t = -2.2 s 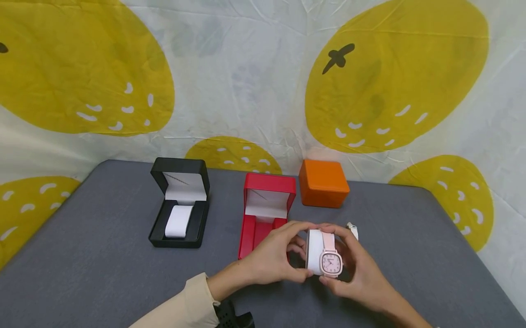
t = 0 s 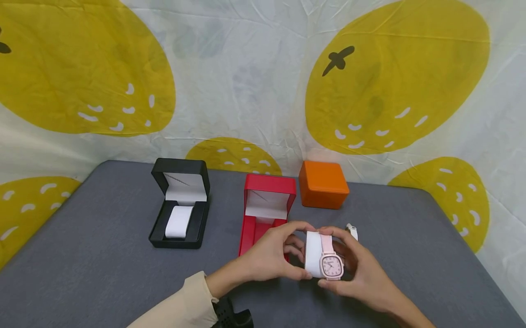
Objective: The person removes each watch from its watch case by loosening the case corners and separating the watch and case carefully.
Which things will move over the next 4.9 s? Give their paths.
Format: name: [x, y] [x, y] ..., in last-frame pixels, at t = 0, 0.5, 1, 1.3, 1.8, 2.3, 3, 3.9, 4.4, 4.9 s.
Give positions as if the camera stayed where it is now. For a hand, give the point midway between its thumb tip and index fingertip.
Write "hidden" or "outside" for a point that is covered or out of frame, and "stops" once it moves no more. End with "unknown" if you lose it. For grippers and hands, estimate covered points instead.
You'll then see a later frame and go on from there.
pink wristwatch: [330, 261] [329, 262] [328, 260] [329, 260] [333, 252] [344, 244] [370, 234] [392, 244] [390, 246] [381, 248]
white watch cushion: [315, 253] [313, 254] [313, 254] [312, 256] [314, 250] [311, 239] [296, 219] [280, 226] [272, 228] [268, 232]
left hand: [319, 254] [317, 255] [316, 256] [314, 254] [314, 248] [309, 237] [294, 217] [279, 224] [272, 227] [268, 230]
right hand: [328, 257] [327, 259] [326, 259] [328, 259] [333, 251] [340, 243] [369, 235] [392, 245] [392, 247] [385, 249]

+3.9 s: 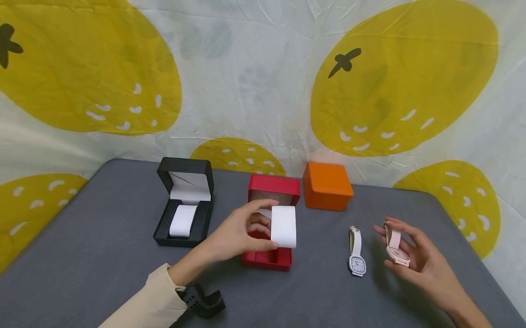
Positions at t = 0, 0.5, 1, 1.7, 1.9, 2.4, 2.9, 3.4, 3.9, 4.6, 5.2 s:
pink wristwatch: [396, 248] [394, 250] [385, 251] [381, 257] stops
white watch cushion: [284, 227] [276, 229] [272, 232] [269, 234] stops
left hand: [283, 225] [275, 227] [271, 231] [268, 232] [267, 232] [268, 234] stops
right hand: [396, 249] [396, 250] [389, 253] [380, 256] [381, 258] [362, 249] [326, 254] [302, 254] [291, 258] stops

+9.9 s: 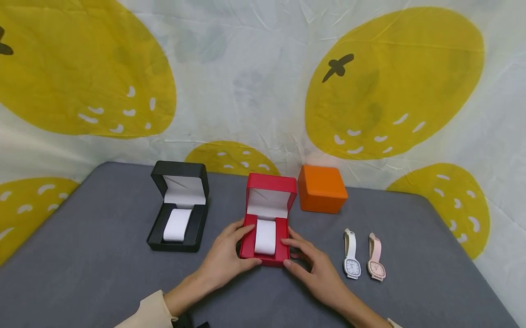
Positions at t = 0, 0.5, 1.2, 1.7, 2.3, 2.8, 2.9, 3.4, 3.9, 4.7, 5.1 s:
white watch cushion: [265, 236] [264, 221] [256, 200] [253, 195] stops
red watch box: [267, 219] [266, 204] [258, 184] [256, 180] [252, 180] stops
left hand: [263, 244] [260, 228] [256, 204] [252, 198] [250, 198] [248, 199] [247, 200] [243, 199] [243, 197] [289, 193] [303, 193]
right hand: [288, 254] [286, 236] [278, 210] [272, 204] [268, 203] [267, 204] [267, 204] [268, 204] [276, 200] [335, 186] [342, 185]

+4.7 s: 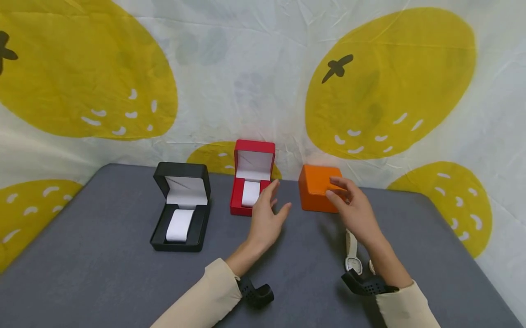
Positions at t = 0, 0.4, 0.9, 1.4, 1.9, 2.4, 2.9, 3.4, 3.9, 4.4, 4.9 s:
orange watch box: [321, 189] [321, 189] [321, 189] [323, 189] [318, 187] [314, 187] [309, 189] [301, 198] [290, 214] [281, 226] [273, 238]
left hand: [290, 193] [304, 192] [318, 201] [316, 197] [307, 193] [301, 190] [295, 193] [285, 205] [274, 226] [263, 239] [256, 248]
right hand: [335, 186] [342, 185] [348, 187] [344, 191] [341, 192] [339, 192] [333, 194] [327, 208] [316, 224] [306, 237] [297, 248]

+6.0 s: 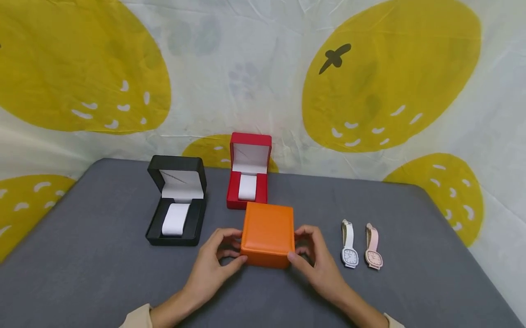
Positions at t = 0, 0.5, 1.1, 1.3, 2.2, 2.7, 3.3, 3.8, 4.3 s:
left hand: [249, 247] [253, 242] [253, 236] stops
right hand: [298, 245] [298, 244] [296, 236] [296, 237] [295, 239] [295, 240] [295, 238] [295, 235] [296, 228]

